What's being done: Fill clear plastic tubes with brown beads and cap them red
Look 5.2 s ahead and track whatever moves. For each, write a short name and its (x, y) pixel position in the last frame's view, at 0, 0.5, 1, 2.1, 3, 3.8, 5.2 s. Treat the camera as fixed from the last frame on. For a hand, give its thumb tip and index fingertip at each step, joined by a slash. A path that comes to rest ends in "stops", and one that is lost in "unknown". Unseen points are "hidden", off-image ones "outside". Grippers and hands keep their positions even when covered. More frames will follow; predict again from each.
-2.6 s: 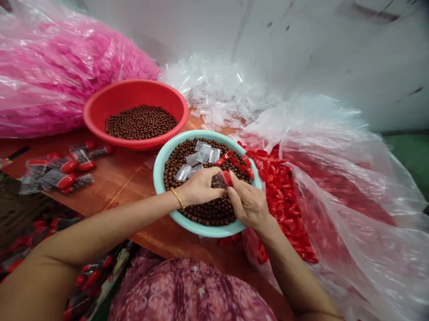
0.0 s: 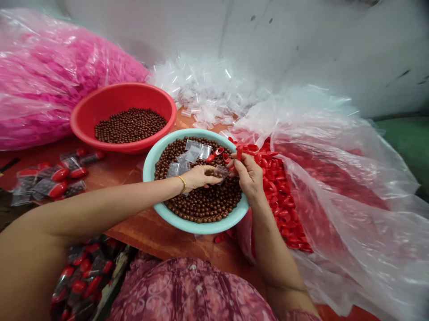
clear plastic tube: (217, 172) (213, 171) (211, 165) (209, 167) (212, 174) (211, 174) (208, 166)
red plastic cap: (239, 155) (237, 156) (229, 168) (229, 156) (215, 155) (211, 157) (212, 160)
left hand: (222, 181)/(224, 175) (217, 182)/(220, 175) (215, 176)/(218, 170) (212, 180)/(217, 171) (213, 184)/(220, 178) (210, 184)/(213, 180) (218, 172)/(221, 174)
right hand: (236, 160)/(231, 157) (238, 162)/(229, 158) (220, 173)/(219, 168) (219, 160)/(215, 159) (218, 159)/(213, 168) (214, 164)/(206, 161) (203, 180)/(210, 152)

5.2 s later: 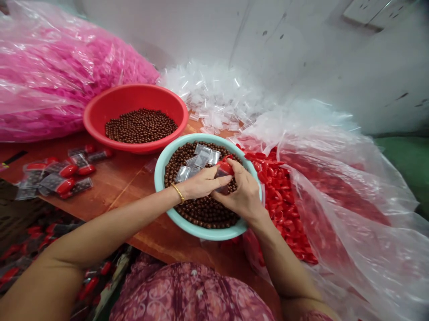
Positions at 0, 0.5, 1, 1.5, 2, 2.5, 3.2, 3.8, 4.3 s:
clear plastic tube: (222, 172) (150, 180) hidden hidden hidden hidden hidden hidden hidden
clear plastic tube: hidden (190, 191) (190, 191) (197, 193) (206, 180) (206, 190) (223, 171) (224, 180) (224, 179)
red plastic cap: (226, 166) (153, 175) hidden hidden hidden hidden hidden hidden hidden
red plastic cap: hidden hidden hidden hidden (239, 160) (243, 158) (251, 162) (239, 171) (243, 173)
left hand: (232, 178)/(233, 180) (167, 182)/(166, 171) (105, 208)/(107, 198) (197, 184)/(201, 188) (208, 187)/(195, 187) (206, 197)/(203, 196) (226, 183)/(229, 172) (234, 192)/(227, 189) (232, 190)/(228, 187)
right hand: (215, 185)/(226, 158) (246, 171)/(241, 159) (232, 169)/(236, 170) (235, 168)/(234, 157) (237, 166)/(236, 156) (247, 160)/(242, 162) (244, 166)/(247, 158) (231, 179)/(228, 174) (234, 182)/(236, 179)

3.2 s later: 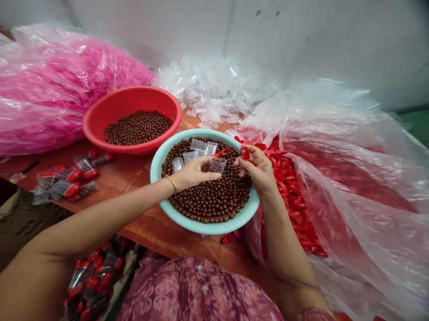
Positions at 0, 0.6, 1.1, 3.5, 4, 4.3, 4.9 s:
clear plastic tube: (178, 164) (178, 164) (178, 164) (178, 164) (175, 169) (184, 172) (215, 167)
red plastic cap: (245, 153) (230, 164) (235, 165) hidden hidden hidden hidden
red plastic cap: hidden hidden hidden (215, 158) (225, 165) (235, 153) (240, 151)
left hand: (221, 177)/(223, 166) (225, 185)/(221, 183) (223, 184)/(221, 181) unknown
right hand: (238, 158)/(241, 150) (222, 173)/(220, 168) (226, 175)/(229, 173) (220, 159)/(218, 154) (222, 172)/(224, 167) (231, 160)/(232, 152) (236, 157)/(237, 149)

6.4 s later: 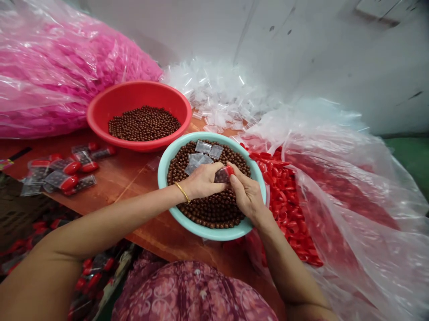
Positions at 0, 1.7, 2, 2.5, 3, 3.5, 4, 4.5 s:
clear plastic tube: hidden (193, 169) (193, 170) (205, 191) (229, 170) (234, 178) (227, 179) (226, 182)
red plastic cap: hidden hidden hidden (257, 181) (257, 177) (242, 171) (235, 173) (231, 177)
left hand: (227, 185)/(223, 178) (105, 198)/(106, 189) (193, 169)/(184, 167) (203, 192)/(199, 191) (227, 179)/(228, 171) (235, 187)/(236, 181) (227, 188)/(225, 183) (228, 190)/(224, 185)
right hand: (231, 177)/(223, 163) (271, 176)/(274, 176) (256, 181)/(256, 179) (248, 181)/(249, 183) (254, 180)/(250, 180) (247, 174)/(236, 167) (236, 181)/(229, 165) (233, 187)/(226, 168)

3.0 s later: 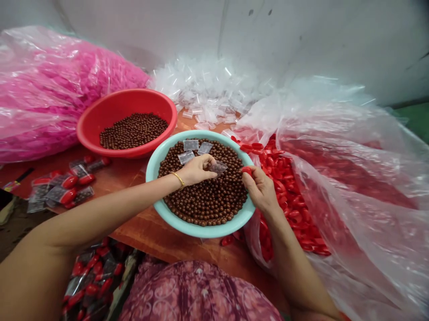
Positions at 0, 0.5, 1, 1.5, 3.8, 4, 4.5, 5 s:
clear plastic tube: (218, 167) (220, 175) (214, 176) (213, 179) hidden hidden hidden hidden
clear plastic tube: (193, 164) (193, 164) (193, 164) (193, 164) (197, 177) (197, 182) (216, 165) (220, 173)
red plastic cap: (247, 170) (227, 167) (221, 169) (217, 174) hidden hidden hidden hidden
red plastic cap: hidden hidden hidden hidden hidden (239, 168) (251, 166) (237, 163)
left hand: (217, 176)/(217, 167) (222, 183)/(224, 177) (215, 185)/(214, 180) (217, 187)/(213, 183) (190, 179)/(187, 182) (190, 185)/(188, 188) (218, 172)/(217, 169) (224, 183)/(224, 174)
right hand: (243, 174)/(240, 174) (231, 169)/(222, 163) (222, 177)/(215, 162) (218, 184)/(211, 166) unknown

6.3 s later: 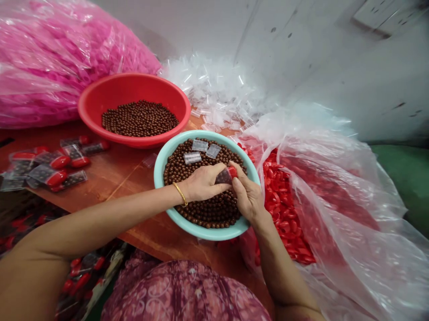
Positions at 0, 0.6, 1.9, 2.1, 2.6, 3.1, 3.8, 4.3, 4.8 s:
clear plastic tube: (224, 177) (225, 189) hidden hidden hidden hidden hidden hidden hidden
clear plastic tube: (192, 158) (192, 158) (192, 158) (192, 158) (198, 169) hidden hidden (217, 171) (219, 169)
red plastic cap: (233, 172) (233, 189) hidden hidden hidden hidden hidden hidden hidden
red plastic cap: hidden hidden hidden hidden (238, 171) (251, 170) (245, 180) (238, 174) (233, 171)
left hand: (229, 186)/(224, 180) (226, 198)/(221, 194) (123, 196)/(126, 190) (177, 168)/(176, 167) (201, 164)/(194, 164) (192, 174)/(188, 175) (205, 183)/(205, 183) (218, 182)/(219, 174) (227, 182)/(225, 173)
right hand: (233, 180)/(227, 162) (264, 157)/(234, 155) (273, 181)/(273, 178) (262, 178)/(261, 175) (235, 175)/(232, 175) (246, 174)/(242, 172) (250, 174)/(248, 177) (242, 177)/(246, 178) (240, 173)/(237, 172)

